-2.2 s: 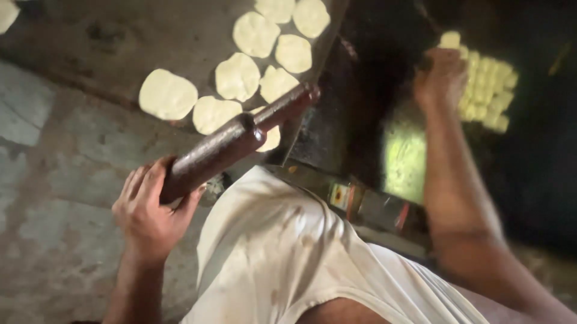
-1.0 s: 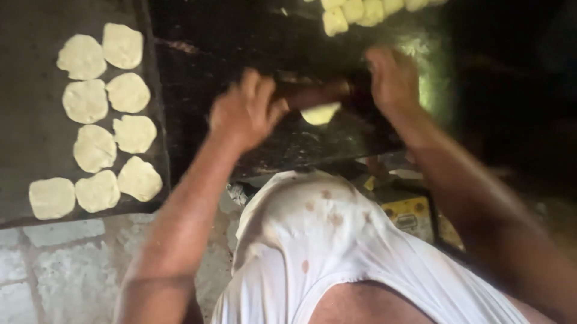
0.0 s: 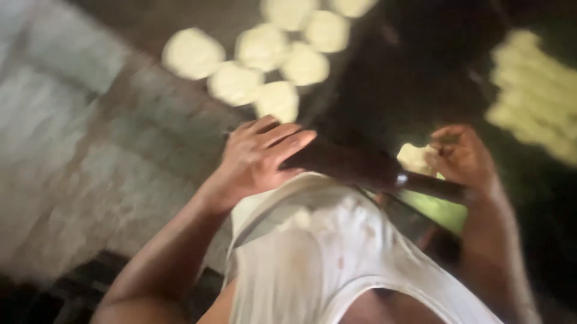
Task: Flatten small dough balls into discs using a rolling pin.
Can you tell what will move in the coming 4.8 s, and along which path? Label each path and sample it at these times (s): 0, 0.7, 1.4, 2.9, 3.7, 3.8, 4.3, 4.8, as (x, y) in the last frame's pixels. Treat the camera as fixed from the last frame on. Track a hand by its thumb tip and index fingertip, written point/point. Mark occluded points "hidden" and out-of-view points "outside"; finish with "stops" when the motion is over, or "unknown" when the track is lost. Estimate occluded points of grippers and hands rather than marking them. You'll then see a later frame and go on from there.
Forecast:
dark wooden rolling pin: (347, 166) (278, 132) (417, 93) (395, 158) (301, 118) (296, 113) (323, 98) (367, 90)
pale dough piece: (417, 158) (278, 13) stops
pale dough piece: hidden hidden (501, 161) (452, 143) outside stops
left hand: (299, 173)/(311, 134) (243, 158)/(225, 128) (370, 117)/(383, 75) (354, 158)/(389, 128) (265, 148)/(251, 107) (263, 147)/(249, 105) (290, 128)/(281, 88) (336, 119)/(333, 80)
right hand: (424, 154)/(432, 133) (380, 56)/(368, 22) (504, 174)/(529, 145) (449, 151)/(463, 141) outside (312, 8)/outside (443, 17)/outside (566, 135)/(574, 115)

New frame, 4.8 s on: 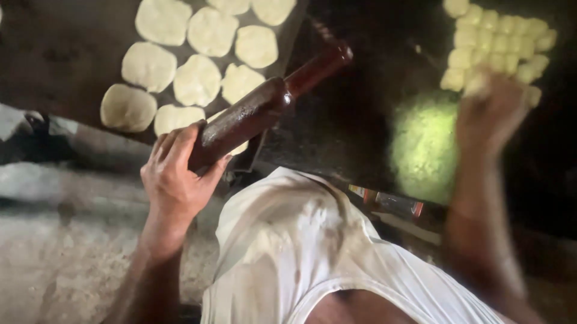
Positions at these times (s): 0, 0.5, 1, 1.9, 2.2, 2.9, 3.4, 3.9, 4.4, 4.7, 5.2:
dark wooden rolling pin: (243, 120) (341, 88) (372, 92) (250, 143) (178, 153) (158, 136) (215, 110) (315, 65) (398, 104) (383, 111) (307, 179)
pale dough piece: (476, 86) (380, 131) (380, 121) (350, 76) outside outside stops
pale dough piece: hidden hidden hidden hidden hidden hidden outside (486, 122) (534, 127) (534, 127) (374, 146)
left hand: (226, 153)/(202, 124) (315, 113)/(315, 77) (366, 77)/(355, 57) (217, 167)/(203, 132) (160, 184)/(129, 152) (144, 175)/(108, 148) (195, 149)/(168, 115) (283, 104)/(270, 64) (363, 110)/(360, 79) (355, 119)/(361, 74) (274, 198)/(277, 159)
right hand: (473, 94)/(473, 75) (359, 167)/(377, 129) (453, 91)/(454, 86) (369, 70)/(373, 58) outside outside (492, 21)/(507, 6) (371, 146)/(393, 106) (457, 96)/(458, 90) (451, 97)/(451, 90) (410, 128)/(416, 107)

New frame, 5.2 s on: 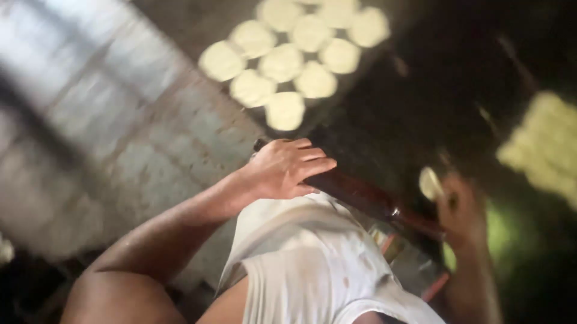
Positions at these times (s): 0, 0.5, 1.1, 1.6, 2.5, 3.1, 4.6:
dark wooden rolling pin: (350, 190) (227, 164) (189, 158) (220, 134) (349, 157) (395, 192) (181, 171)
pale dough piece: (431, 184) (135, 132) (94, 104) (115, 60) stops
pale dough piece: hidden hidden hidden hidden (407, 214) (155, 29) (155, 29)
left hand: (313, 194)/(332, 162) (200, 193)/(184, 155) (169, 189)/(155, 158) (202, 166)/(186, 132) (314, 172)/(320, 139) (382, 183)/(392, 158) (159, 193)/(143, 158)
right hand: (443, 192)/(455, 176) (237, 104)/(246, 104) (190, 109)/(189, 81) (290, 114)/(284, 86) (383, 227)/(419, 205) (459, 218)/(462, 216) (241, 76)/(237, 78)

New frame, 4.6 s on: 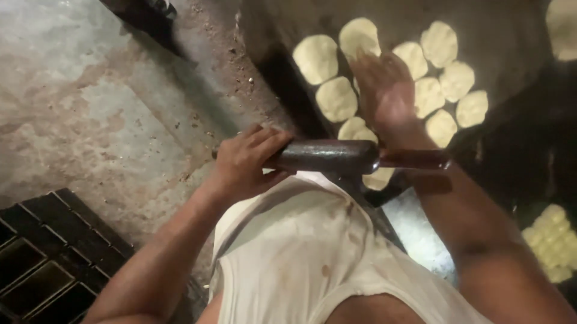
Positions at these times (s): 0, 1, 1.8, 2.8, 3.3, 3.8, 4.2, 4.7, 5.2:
dark wooden rolling pin: (326, 157) (363, 133) (482, 179) (443, 218) (412, 203) (340, 154) (350, 148) (443, 163) (476, 176)
pale dough piece: hidden hidden (498, 240) (481, 230) (489, 254) (422, 7) outside stops
left hand: (290, 171)/(292, 133) (336, 153)/(340, 120) (440, 182)/(475, 158) (425, 213)/(465, 206) (366, 196)/(397, 169) (299, 163)/(304, 127) (313, 160)/(316, 122) (411, 168)/(436, 139) (436, 181)/(468, 150)
right hand: (377, 68)/(370, 69) (515, 211)/(512, 204) (455, 248)/(494, 234) (474, 262)/(473, 250) (481, 250)/(491, 244) (419, 35)/(426, 13) (532, 123)/(542, 96) (573, 245)/outside (485, 258)/(529, 243)

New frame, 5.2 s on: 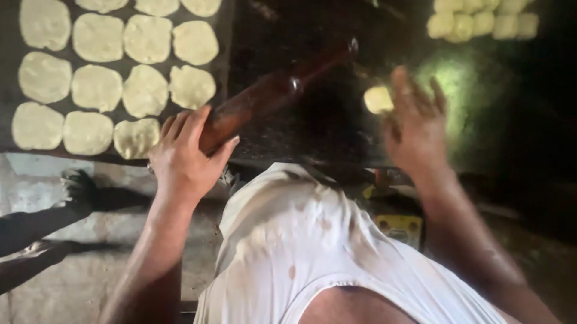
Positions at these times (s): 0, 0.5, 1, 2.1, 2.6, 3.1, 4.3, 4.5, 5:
dark wooden rolling pin: (252, 103) (297, 113) (324, 119) (143, 196) (157, 169) (194, 125) (332, 109) (327, 120) (211, 177)
pale dough piece: hidden hidden hidden hidden hidden hidden (342, 100) (342, 100) (349, 130)
left hand: (232, 139)/(205, 106) (279, 127)/(271, 90) (298, 134)/(298, 90) (140, 229)/(107, 208) (153, 203)/(121, 183) (180, 163)/(147, 135) (299, 122)/(292, 78) (292, 142)/(300, 104) (188, 208)/(160, 171)
right hand: (379, 125)/(390, 78) (374, 126)/(373, 102) (405, 106)/(401, 93) outside outside unknown

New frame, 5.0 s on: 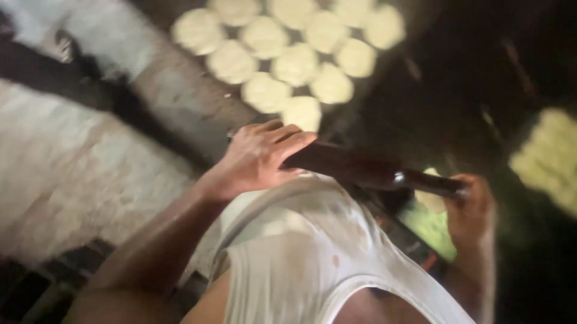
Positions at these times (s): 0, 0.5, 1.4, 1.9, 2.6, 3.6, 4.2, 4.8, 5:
dark wooden rolling pin: (347, 166) (280, 148) (374, 96) (386, 110) (402, 109) (401, 187) (311, 118) (188, 115) (190, 93)
pale dough piece: (431, 193) (230, 9) (192, 27) stops
pale dough piece: hidden hidden hidden hidden (437, 174) (424, 176) (325, 82) hidden hidden
left hand: (300, 175)/(312, 135) (242, 167)/(229, 132) (345, 127)/(344, 93) (358, 139)/(358, 108) (375, 122)/(387, 90) (373, 170)/(406, 160) (264, 139)/(257, 97) (165, 151)/(140, 115) (167, 130)/(138, 92)
right hand: (439, 188)/(444, 179) (230, 28)/(221, 16) outside (483, 161)/(505, 157) (390, 194)/(412, 169) (443, 187)/(451, 180) (342, 78)/(349, 65) (214, 14)/(219, 12) (235, 5)/outside

